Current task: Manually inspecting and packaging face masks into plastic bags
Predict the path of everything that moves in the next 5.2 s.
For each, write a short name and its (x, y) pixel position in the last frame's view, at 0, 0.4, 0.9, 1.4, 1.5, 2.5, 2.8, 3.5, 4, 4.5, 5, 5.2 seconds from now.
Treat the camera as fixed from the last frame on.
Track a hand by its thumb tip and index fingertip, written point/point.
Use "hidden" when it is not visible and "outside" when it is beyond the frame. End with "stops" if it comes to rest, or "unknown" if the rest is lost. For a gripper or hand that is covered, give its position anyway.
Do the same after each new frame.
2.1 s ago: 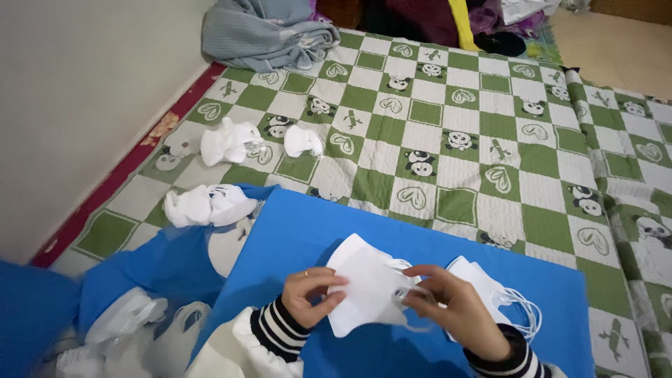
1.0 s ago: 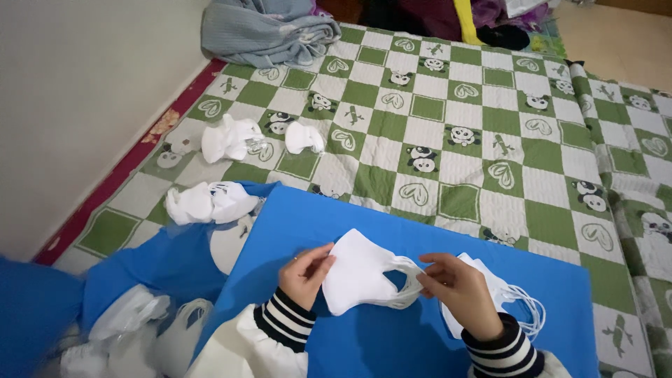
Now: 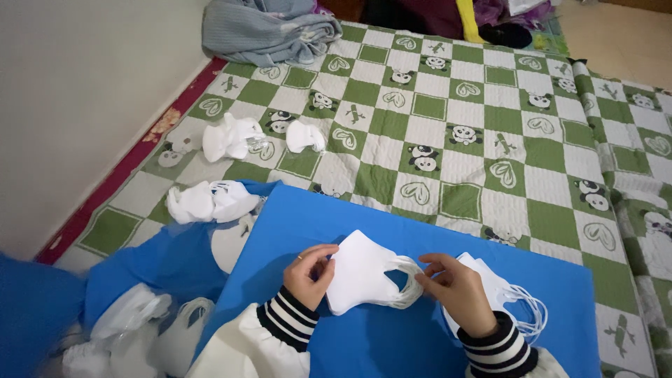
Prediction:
white face mask: (486, 283) (486, 283) (486, 283) (486, 283) (486, 283) (478, 287) (471, 301) (367, 307) (361, 288) (363, 268) stops
left hand: (332, 260)/(336, 249) (332, 261)/(338, 254) (333, 260)/(338, 254) (333, 260)/(338, 256) (333, 260)/(338, 256) (332, 261)/(339, 257) (338, 263)/(343, 257) (352, 296)/(339, 300) (343, 275)/(324, 284) (340, 260)/(335, 254) (342, 263)/(342, 253) (344, 263)/(343, 249)
right hand: (419, 277)/(418, 261) (417, 278)/(418, 261) (489, 272)/(493, 251) (491, 286)/(499, 259) (492, 285)/(498, 259) (510, 273)/(512, 276) (507, 291)/(505, 293) (397, 300)/(396, 295) (419, 301)/(417, 277) (424, 272)/(422, 266) (419, 269)/(414, 267) (420, 270)/(414, 266)

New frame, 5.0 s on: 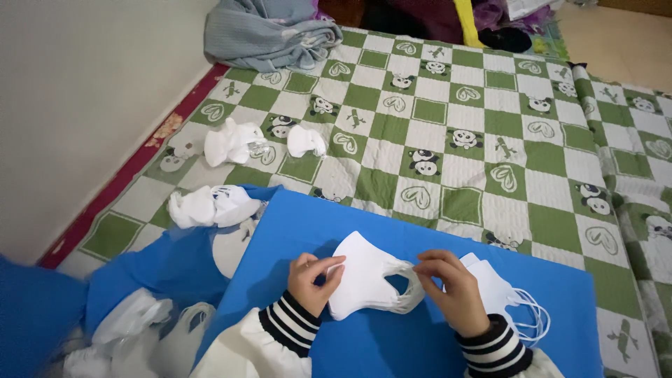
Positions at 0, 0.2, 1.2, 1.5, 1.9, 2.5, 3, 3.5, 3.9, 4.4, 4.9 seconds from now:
white face mask: (491, 290) (491, 290) (491, 290) (491, 290) (483, 295) (485, 290) (435, 320) (374, 319) (356, 275) stops
left hand: (342, 267)/(343, 257) (344, 267)/(344, 254) (346, 269)/(341, 259) (338, 266)/(339, 256) (336, 268)/(340, 258) (336, 267)/(340, 257) (344, 282)/(350, 274) (357, 301)/(361, 295) (335, 274)/(338, 261) (336, 265)/(340, 254) (337, 265)/(341, 258)
right hand: (420, 274)/(414, 271) (420, 274)/(415, 270) (492, 276)/(498, 255) (486, 287)/(496, 261) (494, 284)/(496, 271) (516, 275)/(510, 276) (476, 299)/(470, 293) (403, 309)/(396, 297) (415, 290)/(409, 269) (420, 282)/(418, 263) (416, 286)/(416, 264)

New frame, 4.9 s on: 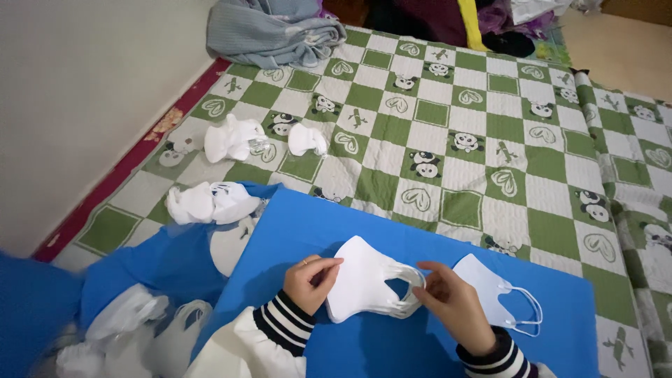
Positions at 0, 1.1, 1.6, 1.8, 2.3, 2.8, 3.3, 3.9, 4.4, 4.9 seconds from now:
white face mask: (481, 286) (472, 291) (474, 310) (432, 335) (370, 335) (362, 296) (357, 270) (359, 273) hidden hidden
left hand: (337, 266)/(341, 259) (336, 266)/(342, 261) (332, 262)/(338, 256) (338, 279)/(345, 273) (359, 320)/(363, 308) (353, 299)/(358, 287) (337, 274)/(342, 257) (336, 271)/(342, 256) (354, 278)/(331, 235) (354, 280)/(338, 238)
right hand: (415, 289)/(416, 267) (488, 276)/(490, 274) (501, 290)/(495, 291) (453, 316)/(452, 310) (403, 316)/(402, 314) (412, 311)/(407, 288) (425, 284)/(424, 264) (421, 279)/(419, 268) (399, 274)/(402, 251) (376, 276)/(381, 255)

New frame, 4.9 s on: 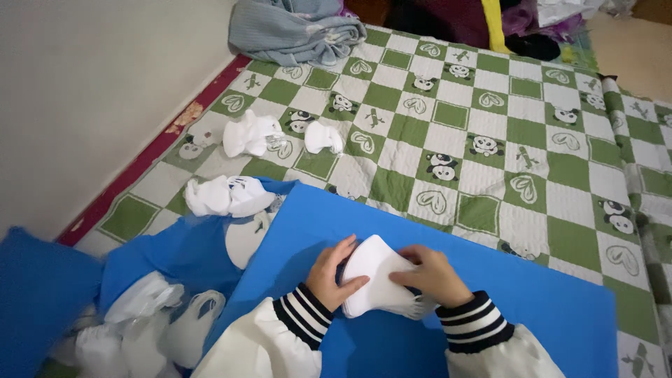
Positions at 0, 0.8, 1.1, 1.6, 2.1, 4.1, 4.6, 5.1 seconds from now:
stack of white face masks: (378, 278) (364, 304) (367, 322) (361, 328) (366, 312) (380, 298) (384, 308) (390, 317)
left hand: (369, 279)/(354, 236) (369, 288)/(359, 239) (369, 295)/(372, 267) (374, 306)/(381, 278) (374, 301)/(377, 279) (366, 299)/(371, 279) (366, 299)/(372, 275) (374, 338)/(374, 267)
right hand: (391, 276)/(396, 255) (396, 289)/(400, 277) (399, 307)/(400, 277) (379, 306)/(408, 266) (397, 303)/(398, 269) unknown

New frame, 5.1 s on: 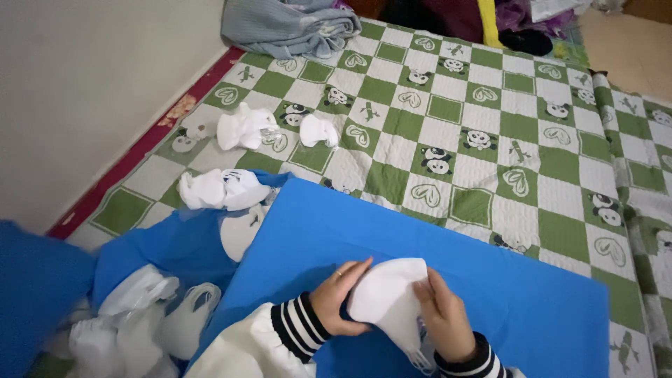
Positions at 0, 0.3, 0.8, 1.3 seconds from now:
left hand: (370, 328)/(370, 259) (364, 326)/(366, 262) (363, 325)/(363, 262) (362, 320)/(383, 282)
right hand: (417, 285)/(415, 272) (413, 282)/(408, 284) (403, 282)/(411, 261) (398, 281)/(409, 258)

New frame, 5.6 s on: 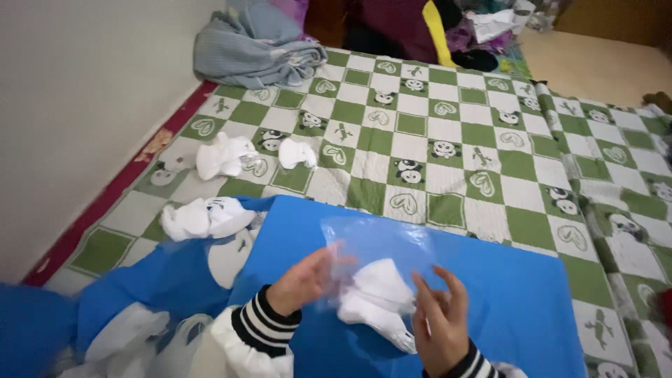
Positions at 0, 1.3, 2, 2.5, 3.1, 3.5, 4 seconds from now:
stack of white face masks: (377, 299) (378, 298) (412, 327) (381, 329) (374, 324) (384, 330) (362, 328)
clear plastic bag: (376, 257) (321, 252) (330, 276) (317, 261) stops
left hand: (340, 289)/(341, 236) (289, 255)/(282, 228) (302, 263)/(292, 225) (374, 311)/(366, 300) (359, 291)/(351, 302) (336, 300)/(319, 260) (329, 296)/(331, 284)
right hand: (416, 359)/(409, 332) (382, 296)/(397, 274) (418, 321)/(415, 296) (387, 328)/(380, 300) (390, 300)/(381, 277) (388, 303)/(391, 291) (364, 302)/(368, 292)

